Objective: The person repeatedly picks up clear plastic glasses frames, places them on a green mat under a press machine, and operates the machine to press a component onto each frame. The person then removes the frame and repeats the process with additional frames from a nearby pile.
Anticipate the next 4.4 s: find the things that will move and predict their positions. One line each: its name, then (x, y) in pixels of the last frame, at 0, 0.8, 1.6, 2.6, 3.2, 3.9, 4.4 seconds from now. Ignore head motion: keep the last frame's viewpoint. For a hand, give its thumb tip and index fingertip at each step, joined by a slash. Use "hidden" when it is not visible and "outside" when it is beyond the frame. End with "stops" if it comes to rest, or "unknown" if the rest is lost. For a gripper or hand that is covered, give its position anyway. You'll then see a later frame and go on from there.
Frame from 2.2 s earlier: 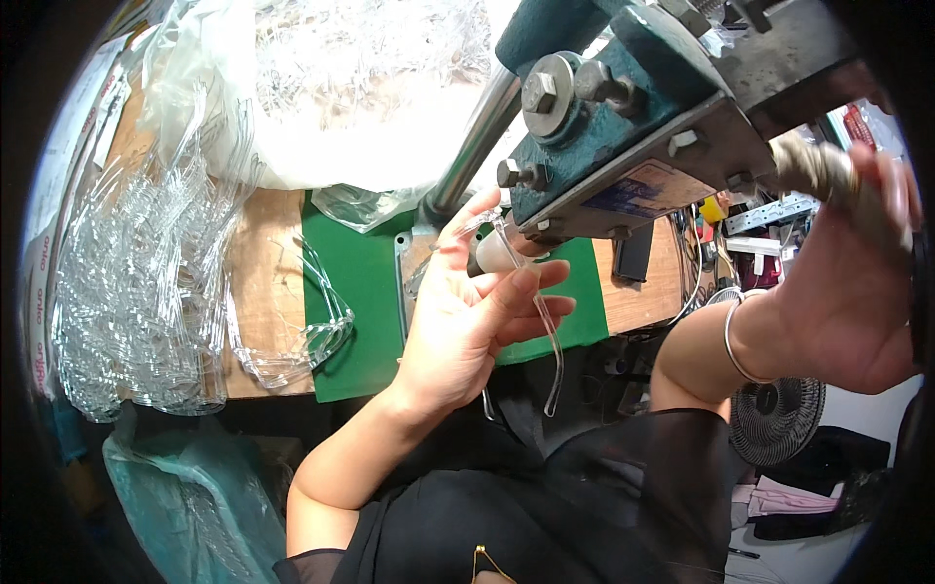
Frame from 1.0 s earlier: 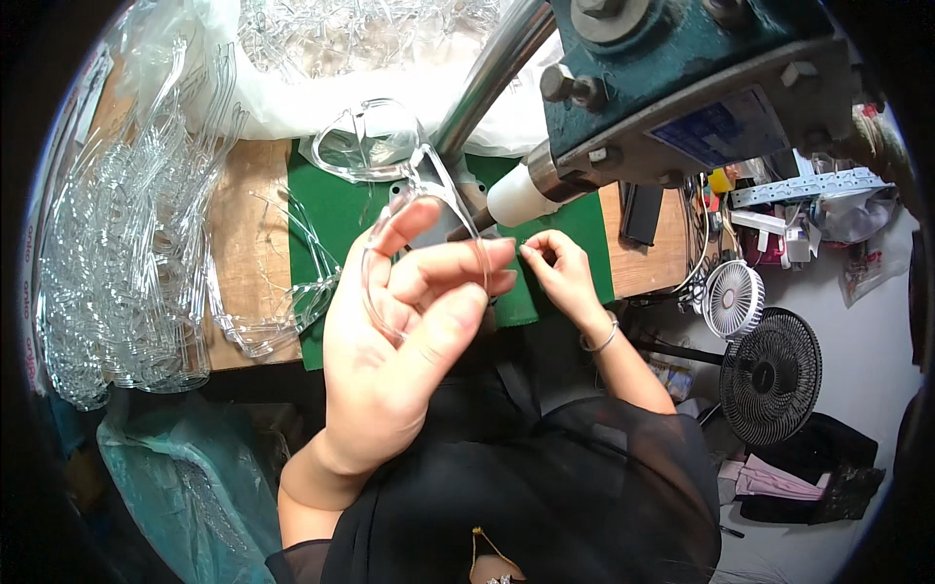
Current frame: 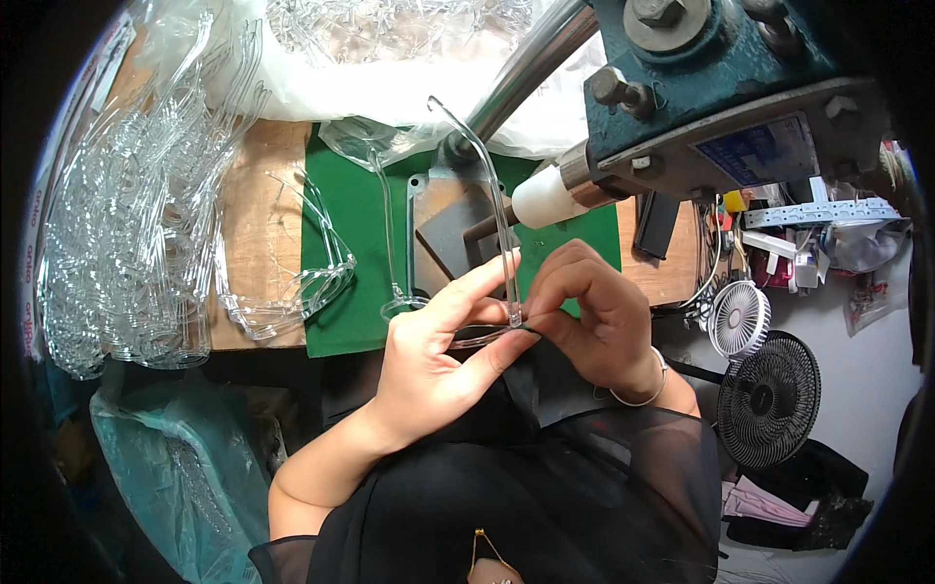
clear plastic glasses frame: (456, 314) (460, 331) (503, 235) (322, 259) hidden hidden hidden
left hand: (518, 341)/(503, 255) (528, 368)/(522, 270) (591, 233)/(560, 164) (370, 263)/(358, 251) (464, 68)/(467, 54) (454, 79)/(435, 48) (327, 15)/(380, 21)
right hand: (523, 322)/(539, 305) (522, 343)/(534, 321) (814, 549)/(841, 468) (744, 241)/(753, 186) (550, 275)/(553, 273) (541, 275)/(545, 275) (543, 274)/(552, 244)

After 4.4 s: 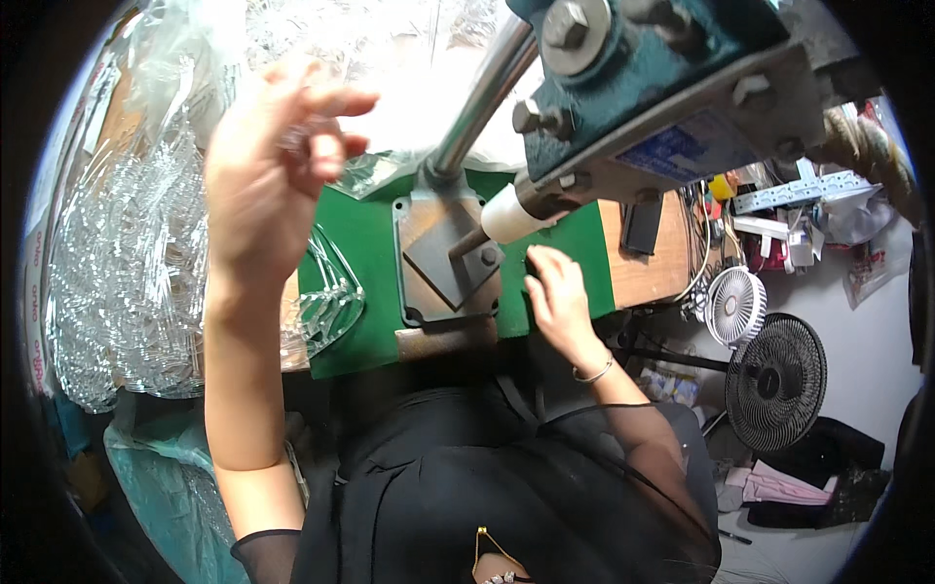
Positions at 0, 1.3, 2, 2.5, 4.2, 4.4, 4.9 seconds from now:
clear plastic glasses frame: (299, 139) (444, 304) (443, 308) (444, 311) (358, 202) (365, 197) (406, 304)
left hand: (287, 69)/(337, 65) (517, 377)/(494, 282) (519, 379)/(497, 283) (517, 384)/(495, 286) (445, 328)/(455, 232) (416, 311)/(406, 219) (430, 311)/(433, 267)
right hand: (531, 281)/(536, 251) (515, 327)/(522, 318) (501, 333)/(511, 329) (501, 343)/(506, 327) (518, 259)/(512, 236) (535, 258)/(533, 227) (521, 255)/(529, 251)

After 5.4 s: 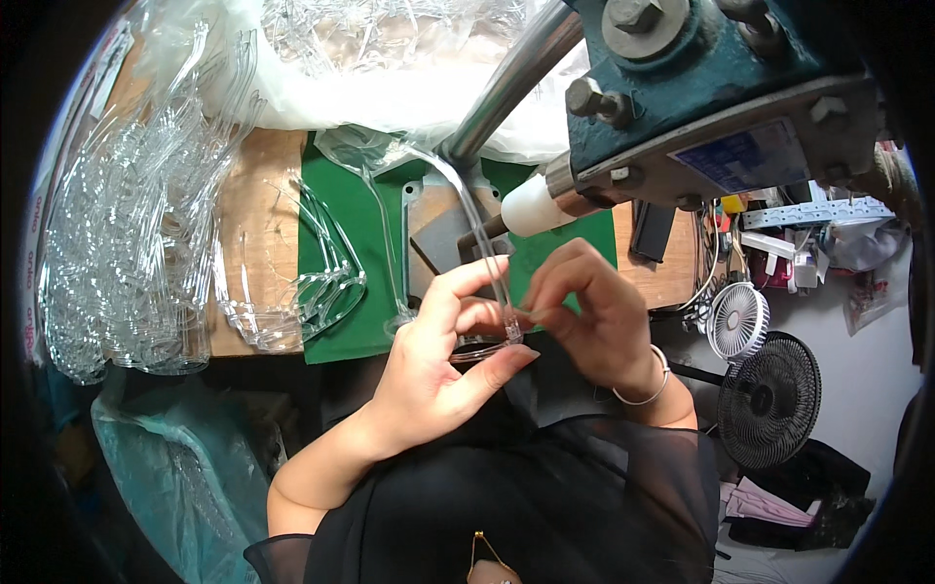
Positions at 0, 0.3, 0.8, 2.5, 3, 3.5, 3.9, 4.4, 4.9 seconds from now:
clear plastic glasses frame: (453, 324) (437, 330) (447, 333) (464, 266) (496, 237) (490, 256) (330, 313) (308, 319) hidden
cloth-wrapped press lever: hidden hidden hidden hidden (859, 316) (876, 177) stops
small stack of clear glasses frames: (289, 292) (289, 292) (289, 292) (289, 292) (289, 292) (289, 292) (289, 292) (289, 292) (324, 285)
left hand: (523, 359)/(495, 262) (512, 352)/(491, 261) (522, 365)/(506, 270) (555, 303)/(524, 197) (582, 238)/(548, 160) (567, 260)/(533, 164) (388, 316)/(355, 262) (359, 321)/(341, 275) (301, 344)/(255, 300)
right hand: (530, 312)/(543, 301) (501, 331)/(513, 317) (511, 338)/(522, 323) (867, 289)/(853, 243) (802, 570)/(830, 493) unknown

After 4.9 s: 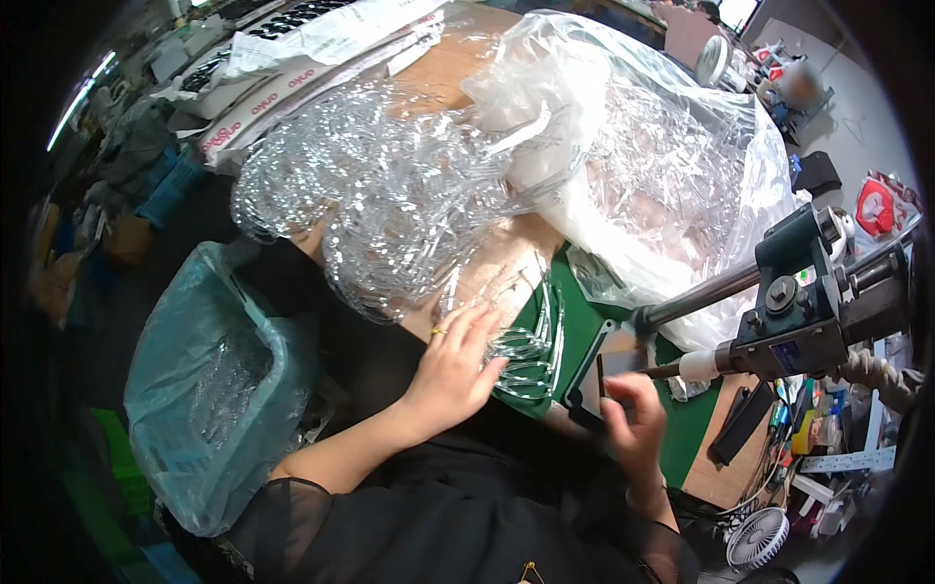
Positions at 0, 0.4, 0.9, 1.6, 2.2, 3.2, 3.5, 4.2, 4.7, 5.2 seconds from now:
small stack of clear glasses frames: (511, 343) (489, 337) (514, 104) hidden hidden hidden hidden hidden hidden hidden
bundle of clear glasses frames: (409, 234) (409, 234) (409, 234) (425, 211) (410, 214) (214, 398) (225, 393) (231, 379) stops
bundle of clear glasses frames: hidden hidden hidden hidden hidden hidden hidden (346, 223) (423, 226) (362, 287)
left hand: (502, 363)/(502, 314) (382, 382)/(372, 355) (370, 276)/(347, 261) (371, 218)/(365, 215) (342, 245)/(291, 230) (186, 410)/(178, 416) (197, 412)/(185, 420) (329, 338)/(328, 332) (375, 291)/(348, 286) (335, 326)/(288, 311)
right hand: (601, 400)/(610, 376) (499, 401)/(504, 353) (491, 101)/(522, 83) (453, 150)/(480, 137) (444, 186)/(453, 135) (212, 382)/(217, 383) (210, 375)/(220, 353) (359, 179)/(362, 167) (473, 193)/(508, 189) (399, 318)/(437, 276)

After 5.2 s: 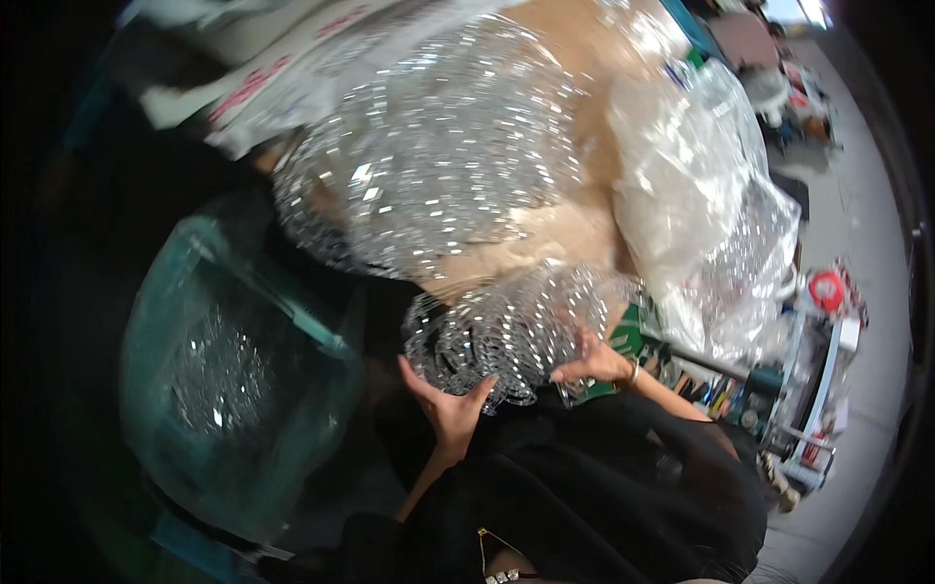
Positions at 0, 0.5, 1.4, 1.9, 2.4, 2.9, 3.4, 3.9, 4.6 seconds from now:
bundle of clear glasses frames: (504, 336) (284, 380) (226, 365) stops
bundle of clear glasses frames: (446, 168) (446, 168) (446, 168) (451, 174) (470, 176) (432, 290) (259, 430) (241, 405) hidden
left hand: (481, 377)/(404, 357) (275, 412)/(242, 405) (270, 369)/(257, 361) (440, 274)/(338, 235) (398, 251)/(338, 221) (329, 403)/(255, 371) (248, 455)/(232, 443) (229, 431)/(212, 436) (371, 192)/(300, 189)
right hand: (553, 376)/(555, 311) (340, 427)/(326, 367) (293, 386)/(292, 378) (560, 130)/(559, 123) (531, 192)/(514, 157) (489, 335)/(475, 265) (268, 409)/(272, 408) (271, 415)/(282, 387) (473, 62)/(484, 64)

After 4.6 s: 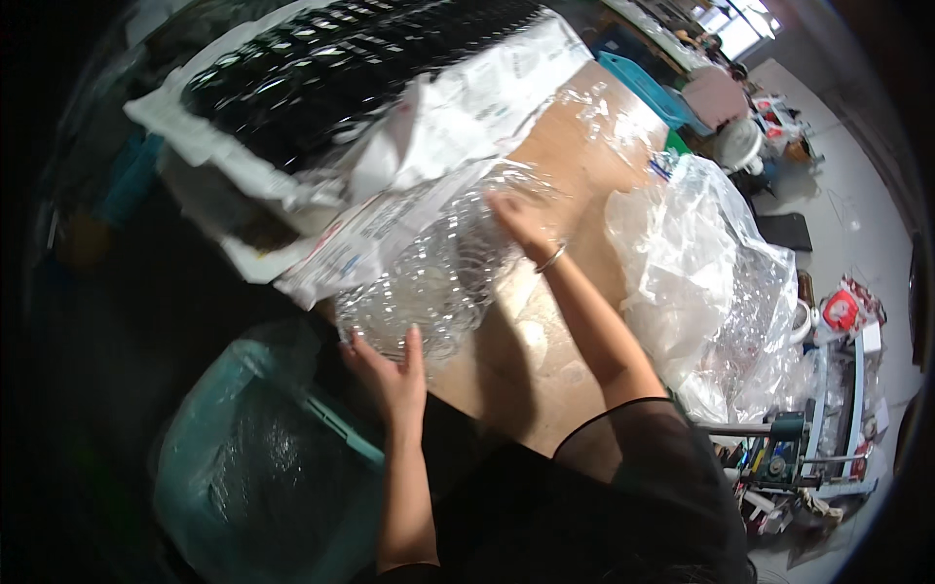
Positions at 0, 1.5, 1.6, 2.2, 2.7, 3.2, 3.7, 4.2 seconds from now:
bundle of clear glasses frames: (431, 277) (336, 471) (335, 471) hidden hidden hidden hidden hidden
large translucent plastic bag: (709, 285) (709, 285) (709, 285) (709, 285) (729, 307) (718, 302) (707, 309) (707, 309)
loose bunch of clear glasses frames: hidden hidden hidden hidden (724, 314) (724, 314) (673, 273) (721, 368)
left hand: (417, 332)/(354, 326) (325, 482)/(312, 491) (323, 483)/(308, 494) (321, 477)/(310, 477) (660, 339)/(641, 300) (610, 221)/(588, 195) (657, 227)/(636, 231) (714, 391)/(714, 366)
right hand: (489, 206)/(498, 203) (347, 482)/(353, 443) (346, 478)/(352, 445) (495, 489)/(493, 467) (625, 318)/(640, 303) (702, 320)/(709, 309) (698, 268)/(685, 277) (704, 403)/(710, 396)

